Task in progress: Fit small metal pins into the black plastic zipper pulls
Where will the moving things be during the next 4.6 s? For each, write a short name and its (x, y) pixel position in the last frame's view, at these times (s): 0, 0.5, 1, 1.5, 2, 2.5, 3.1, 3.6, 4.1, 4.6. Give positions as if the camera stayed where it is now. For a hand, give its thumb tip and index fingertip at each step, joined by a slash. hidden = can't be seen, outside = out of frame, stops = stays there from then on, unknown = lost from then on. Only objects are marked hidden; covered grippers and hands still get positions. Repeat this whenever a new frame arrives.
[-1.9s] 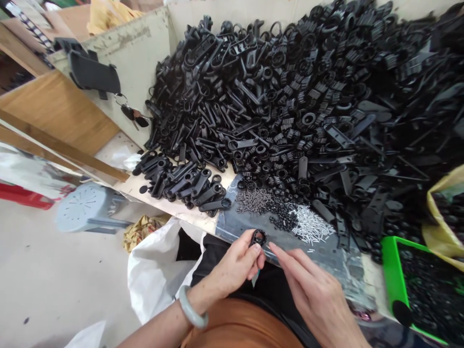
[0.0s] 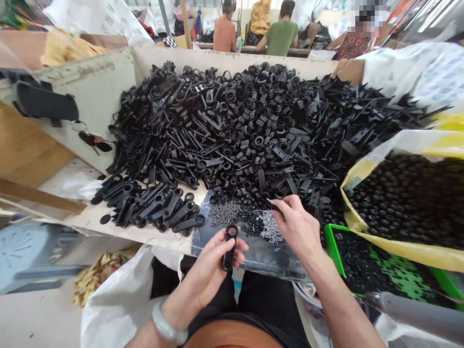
black plastic zipper pull with ring end: (229, 247) (225, 238) (227, 239) (232, 241) (239, 261) (232, 260) (225, 250) (189, 222) (177, 207) hidden
flat black plastic cover piece: (276, 206) (242, 234) (233, 245) (233, 251) (234, 271) (226, 266) (220, 256) (187, 226) (173, 211) hidden
thin metal rod tool: (270, 201) (265, 222) (256, 253) (247, 247) (237, 241) (251, 237) (238, 230) (235, 231) (222, 195) (226, 190)
left hand: (238, 240)/(238, 235) (232, 245)/(228, 225) (232, 238)/(230, 225) (240, 238)/(242, 235) (241, 285)/(250, 260) (231, 273)/(236, 270) (226, 254)/(226, 266) (184, 236)/(188, 222) (173, 214)/(169, 214) (212, 180)/(215, 176)
right hand: (277, 208)/(273, 201) (256, 239)/(252, 234) (239, 250)/(236, 249) (241, 249)/(242, 252) (231, 267)/(224, 256) (232, 256)/(233, 253) (223, 245)/(226, 249) (222, 242)/(218, 238) (218, 204)/(216, 204) (226, 196)/(225, 197)

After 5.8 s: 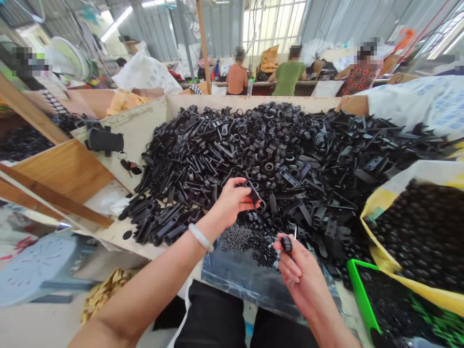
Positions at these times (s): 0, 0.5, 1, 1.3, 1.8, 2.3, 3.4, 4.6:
thin metal rod tool: (295, 233) (287, 246) (277, 261) (271, 270) (275, 285) (281, 291) (252, 281) hidden
black plastic zipper pull body: (252, 192) (259, 273) (239, 320) (246, 296) (251, 299) (255, 302) (239, 296) (226, 303)
black ribbed plastic ring: (286, 244) (281, 258) (251, 308) (260, 290) (257, 292) (258, 295) (243, 292) (231, 286)
left hand: (253, 190)/(248, 182) (261, 308)/(251, 245) (252, 321)/(250, 306) (255, 310)/(262, 289) (261, 313)/(270, 300) (264, 303)/(270, 295) (238, 304)/(249, 291) (242, 297)/(243, 296)
right hand: (287, 236)/(277, 237) (275, 248)/(271, 256) (251, 296)/(244, 296) (264, 278)/(255, 282) (263, 284)/(256, 280) (265, 291)/(258, 287) (243, 288)/(238, 273) (235, 288)/(225, 276)

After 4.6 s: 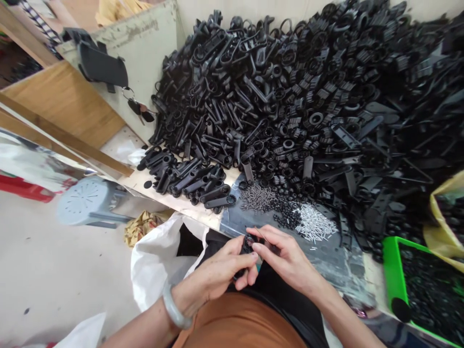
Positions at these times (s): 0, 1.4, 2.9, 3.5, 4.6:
thin metal rod tool: hidden hidden (295, 239) (297, 241) (262, 244)
black plastic zipper pull body: (244, 254) (239, 223) (254, 239) (259, 260) (253, 243)
black ribbed plastic ring: (250, 241) (242, 214) (255, 228) (261, 237) (257, 232)
left hand: (264, 253)/(261, 251) (262, 216)/(252, 225) (276, 234)/(262, 243) (271, 255)/(275, 249) (260, 250)/(260, 246)
right hand: (255, 244)/(244, 231) (274, 213)/(272, 219) (274, 242)/(270, 236) (277, 242)/(273, 235) (267, 247)/(255, 238)

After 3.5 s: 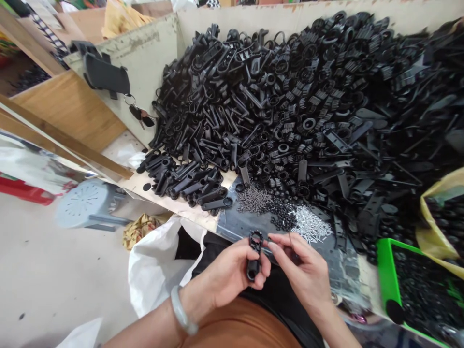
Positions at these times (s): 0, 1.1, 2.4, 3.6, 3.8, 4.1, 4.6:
thin metal rod tool: (291, 242) (257, 245) stops
black plastic zipper pull body: (254, 260) (249, 244) (249, 239) stops
left hand: (265, 256)/(269, 250) (255, 251)/(255, 246) (255, 236)/(257, 243) (252, 235)/(256, 235) stops
right hand: (271, 243)/(268, 236) (262, 248)/(250, 239) (277, 249)/(258, 241) (273, 248)/(255, 242) (275, 250)/(257, 242) (275, 249)/(257, 241) (277, 251)/(261, 246)

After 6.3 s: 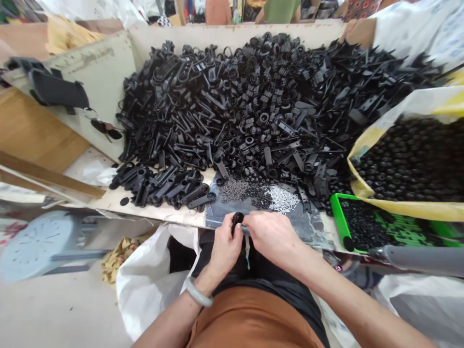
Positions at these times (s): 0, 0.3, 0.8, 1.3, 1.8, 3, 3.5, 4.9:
right hand: (251, 223)/(248, 228) (249, 226)/(240, 226) (251, 226)/(240, 227) (255, 226)/(240, 225) (257, 226)/(243, 226) (242, 218)/(239, 227) (244, 217)/(241, 226) (262, 232)/(247, 228)

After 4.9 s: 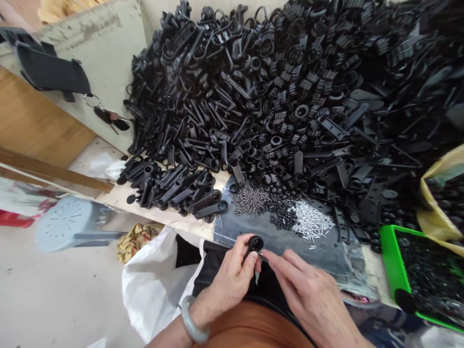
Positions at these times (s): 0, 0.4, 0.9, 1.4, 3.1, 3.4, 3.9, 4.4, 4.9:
thin metal rod tool: (262, 256) (262, 256) (260, 254) (259, 254) hidden hidden hidden (280, 242) (284, 230)
black plastic zipper pull body: (252, 250) (251, 250) (252, 250) (252, 250) (251, 248) (249, 250) (255, 252) (261, 254) (262, 260)
black ribbed plastic ring: (256, 244) (256, 244) (256, 243) (255, 244) (256, 240) (254, 241) (258, 243) (264, 245) (266, 238)
left hand: (256, 251)/(258, 242) (256, 250)/(258, 241) (256, 251)/(259, 241) (256, 251)/(259, 240) (259, 257)/(259, 241) (257, 250)/(256, 241) (264, 250)/(261, 241) (269, 254)/(265, 244) (269, 252)/(268, 233)

